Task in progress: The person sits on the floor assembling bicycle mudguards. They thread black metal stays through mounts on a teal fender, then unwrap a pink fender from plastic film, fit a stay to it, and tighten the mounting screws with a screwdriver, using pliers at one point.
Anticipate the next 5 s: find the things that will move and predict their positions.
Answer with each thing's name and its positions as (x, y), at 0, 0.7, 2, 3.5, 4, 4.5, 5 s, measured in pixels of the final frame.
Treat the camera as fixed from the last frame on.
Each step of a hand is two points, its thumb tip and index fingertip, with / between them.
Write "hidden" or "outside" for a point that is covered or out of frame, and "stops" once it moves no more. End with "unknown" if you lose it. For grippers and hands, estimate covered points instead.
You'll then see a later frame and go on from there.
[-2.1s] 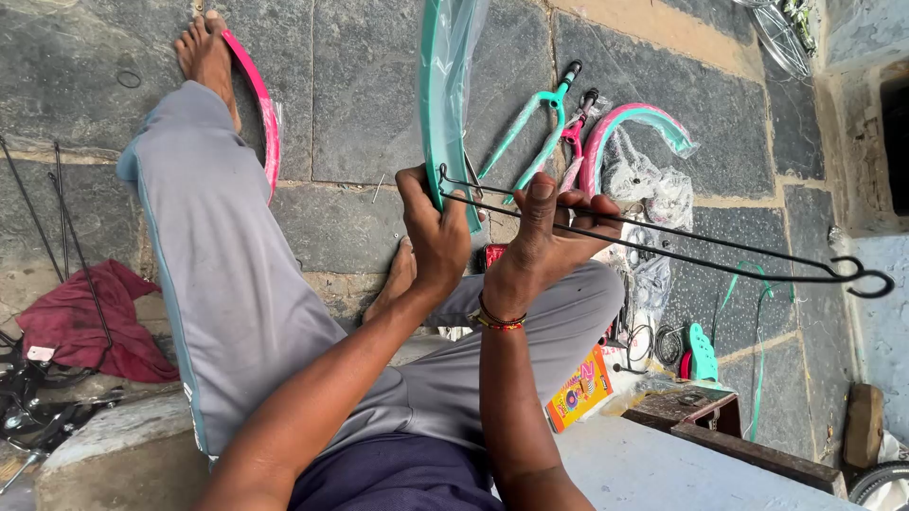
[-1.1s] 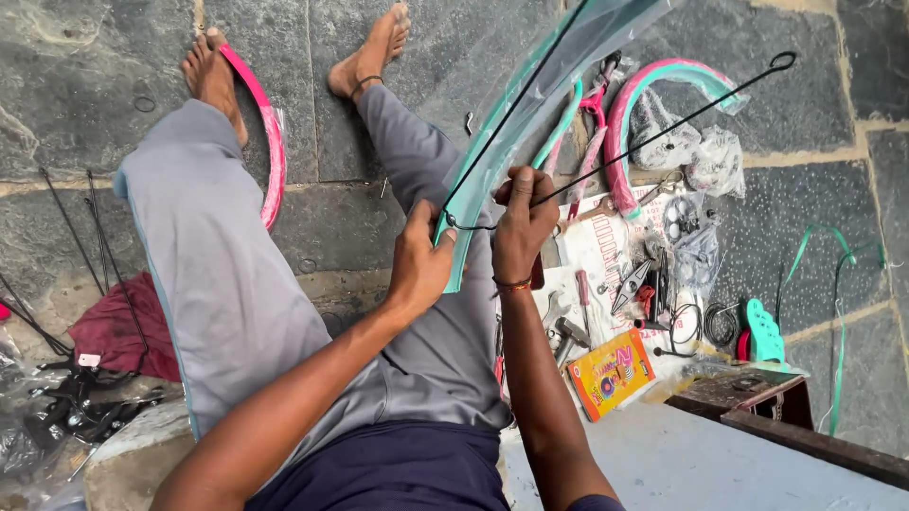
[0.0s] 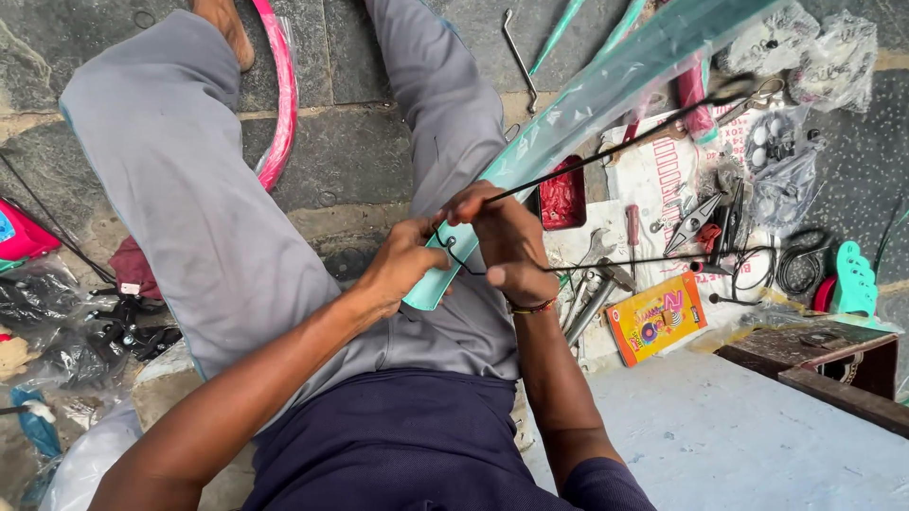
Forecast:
teal fender: (582, 114) (559, 115) (508, 122) (519, 73) (534, 52) (527, 52) (526, 47)
black metal fender stay: (611, 213) (627, 178) (543, 248) (599, 191) (596, 188) stops
left hand: (448, 260)/(452, 236) (451, 244)/(446, 233) (442, 242)/(439, 244) (431, 233)/(436, 228) (439, 234)/(441, 230) (433, 240)/(439, 235) (430, 237)/(436, 232)
right hand: (490, 287)/(453, 218) (514, 252)/(480, 211) (479, 264)/(446, 187) (464, 217)/(452, 202) (440, 231)/(426, 220) (436, 232)/(436, 217) (465, 218)/(433, 207)

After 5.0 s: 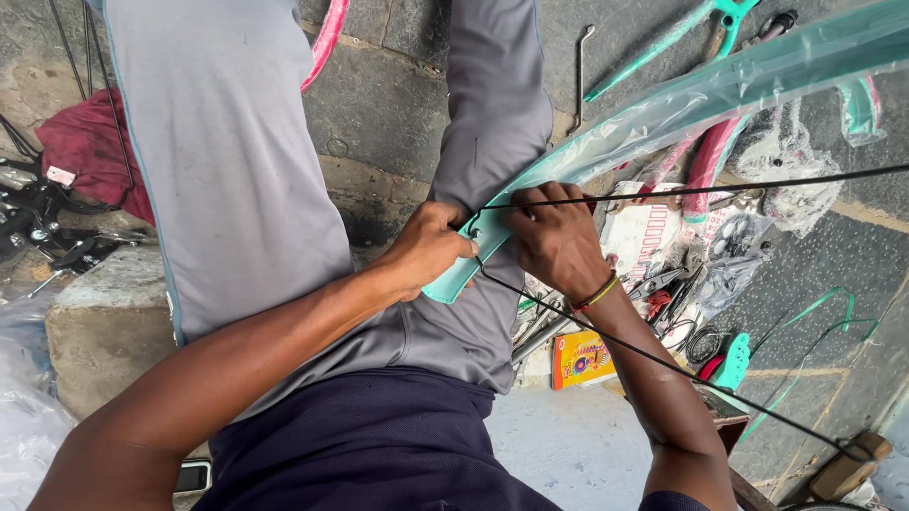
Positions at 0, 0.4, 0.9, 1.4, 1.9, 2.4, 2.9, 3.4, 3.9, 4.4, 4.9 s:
teal fender: (668, 111) (659, 107) (651, 113) (638, 114) (630, 121) (627, 118) (615, 121) (596, 129) (623, 151) (473, 189) (392, 202)
black metal fender stay: (668, 277) (664, 267) (669, 291) (681, 326) (677, 319) (678, 322) (674, 287) (673, 291) (703, 208) (492, 156) hidden
left hand: (473, 247)/(478, 242) (472, 245)/(476, 240) (482, 252)/(485, 238) (481, 240)/(472, 241) (483, 240)/(468, 236) (479, 241)/(462, 237) (468, 241)/(461, 240) (474, 240)/(463, 236) (437, 289)/(460, 265) (442, 317)/(448, 305) (341, 199)/(338, 186)
right hand: (516, 244)/(492, 221) (486, 241)/(492, 228) (527, 289)/(527, 224) (528, 281)/(510, 247) (530, 280)/(511, 246) (527, 282)/(508, 245) (528, 279)/(498, 238) (526, 278)/(495, 241) (613, 284)/(553, 194) (528, 182)/(461, 173) (519, 339)/(520, 338)

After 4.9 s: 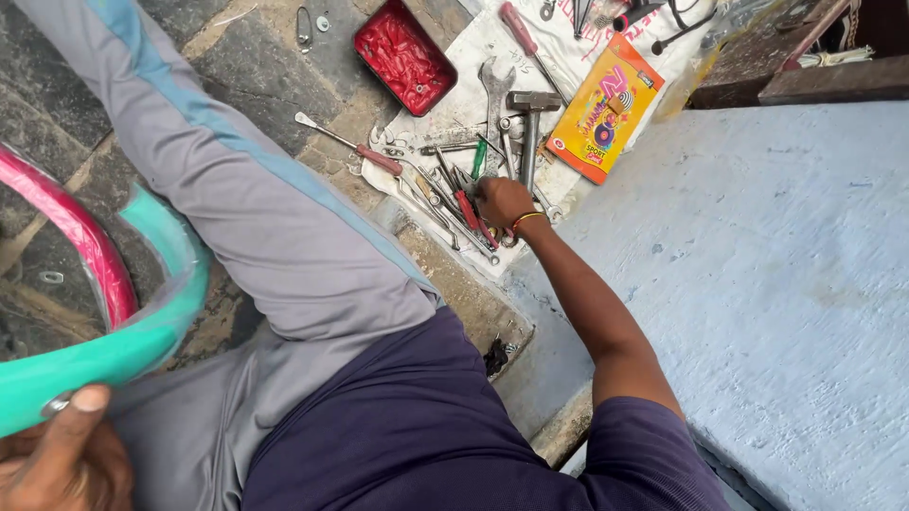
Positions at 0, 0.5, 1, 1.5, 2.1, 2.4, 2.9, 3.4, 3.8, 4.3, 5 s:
teal fender: (153, 334) (93, 285) (60, 283) outside outside outside outside outside outside outside outside
long pink-handled screwdriver: (534, 54) (516, 59) (489, 67) (320, 303) (328, 304) (332, 298) (352, 293) (316, 328) (355, 309) (353, 314) (356, 299)
left hand: (95, 402)/(75, 403) (20, 375)/(0, 340) (63, 309)/(6, 310) (48, 302)/(4, 308) (35, 303)/outside (37, 308)/outside (39, 313)/outside (54, 307)/(33, 330) (52, 321)/(18, 338) (38, 327)/outside (46, 330)/(4, 333)
right hand: (481, 199)/(484, 195) (495, 61)/(520, 47) (458, 82)/(474, 77) (338, 401)/(315, 349) (327, 411)/(282, 386) (340, 404)/(288, 389) (336, 391)/(339, 376) (258, 422)/(255, 439) (323, 389)/(339, 410) (305, 414)/(328, 387) (334, 418)/(348, 400)

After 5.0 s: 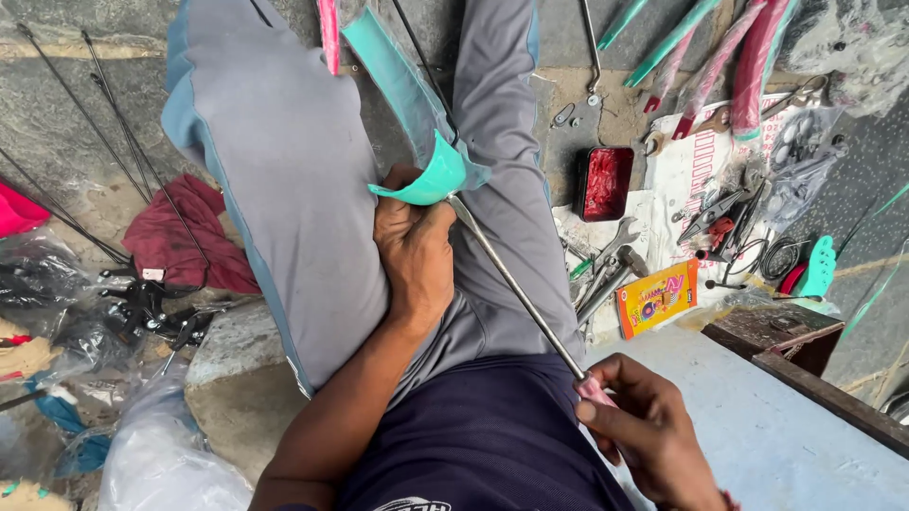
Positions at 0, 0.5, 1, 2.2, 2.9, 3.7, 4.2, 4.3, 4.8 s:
teal fender: (433, 145) (424, 147) (441, 149) (460, 166) (464, 160) (487, 289) outside outside outside
black metal fender stay: (423, 64) (410, 73) (443, 82) hidden hidden (525, 224) outside outside outside
long pink-handled screwdriver: (545, 326) (535, 326) (549, 339) (543, 346) (545, 369) (582, 179) (489, 105) stops
pink fender: (330, 35) (330, 35) (330, 35) (330, 35) (330, 35) (330, 35) (330, 35) (330, 35) (358, 43)
clear plastic sleeve: (330, 35) (330, 35) (330, 35) (330, 35) (330, 35) (330, 35) (330, 35) (330, 35) (358, 43)
left hand: (444, 209)/(442, 195) (442, 204)/(437, 187) (450, 200)/(447, 187) (444, 201)/(429, 172) (439, 213)/(428, 179) (436, 190)/(408, 157) (151, 47)/(148, 32) (159, 61)/(153, 31) (376, 80)/(336, 33)
right hand: (583, 409)/(572, 401) (569, 412)/(563, 402) (600, 416)/(576, 399) (574, 432)/(587, 390) (582, 458)/(607, 415) (570, 239)/(570, 202) (424, 175)/(414, 138) (357, 170)/(333, 141) (345, 217)/(327, 198)

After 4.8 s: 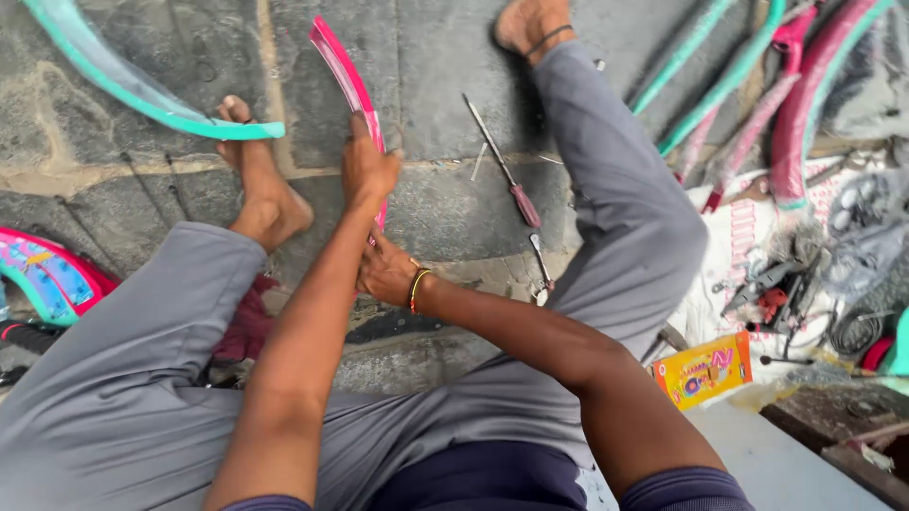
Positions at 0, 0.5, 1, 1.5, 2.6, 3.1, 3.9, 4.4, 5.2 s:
pink fender: (369, 128) (502, 183) (626, 342) (748, 491) outside outside outside outside outside
clear plastic sleeve: (369, 128) (501, 183) (609, 338) (690, 468) (631, 468) (626, 483) (602, 479) (574, 466) (604, 475)
left hand: (395, 152)/(359, 116) (453, 215)/(434, 164) (437, 286)/(495, 236) (397, 237)/(396, 236) (437, 218)/(428, 226) (435, 214)/(423, 215) (535, 350)/(556, 328) (537, 309)/(522, 302) (465, 262)/(463, 251)
right hand: (365, 280)/(350, 262) (400, 295)/(384, 271) (761, 232)/(755, 207) (846, 395)/(850, 372) outside outside outside outside outside

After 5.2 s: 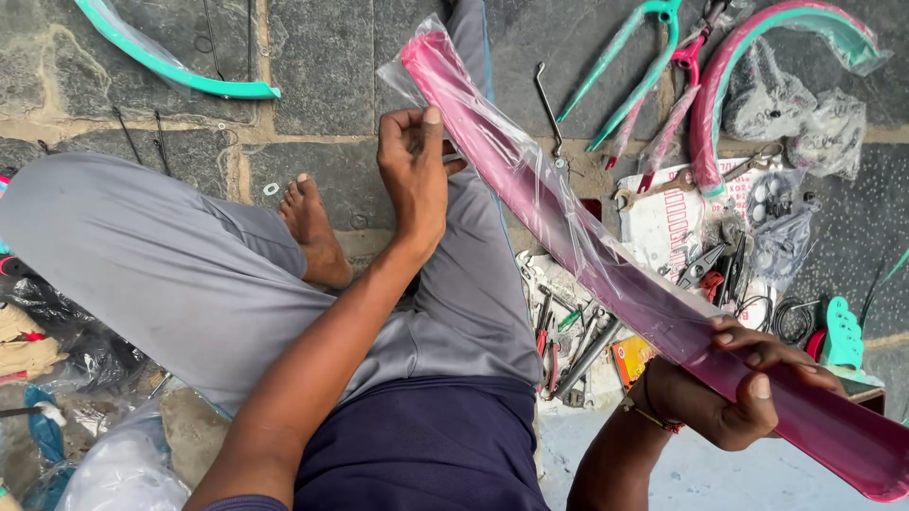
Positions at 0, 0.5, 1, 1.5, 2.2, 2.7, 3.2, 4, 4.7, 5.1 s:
pink fender: (611, 277) (567, 249) (543, 199) (531, 162) (543, 183) (618, 288) (591, 211) (607, 226) (605, 261) (595, 284)
clear plastic sleeve: (540, 199) (510, 189) (506, 144) (503, 118) (488, 132) (447, 147) (469, 140) (460, 153) (450, 143) (430, 116)
left hand: (434, 109)/(432, 121) (402, 94)/(413, 129) (457, 95)/(451, 114) (470, 109)/(467, 109) (390, 58)/(392, 51) (300, 18)/(312, 18) (448, 88)/(453, 88) (492, 180)/(488, 174) (440, 132)/(447, 117) (463, 173)/(481, 129)
right hand: (764, 384)/(839, 367) (780, 343)/(796, 323) (734, 267)/(721, 272) (673, 231)/(637, 223) (752, 223)/(719, 236) (821, 339)/(828, 312) (679, 235)/(667, 202) (659, 244)/(648, 229) (642, 337)/(664, 273) (612, 319)/(620, 260)

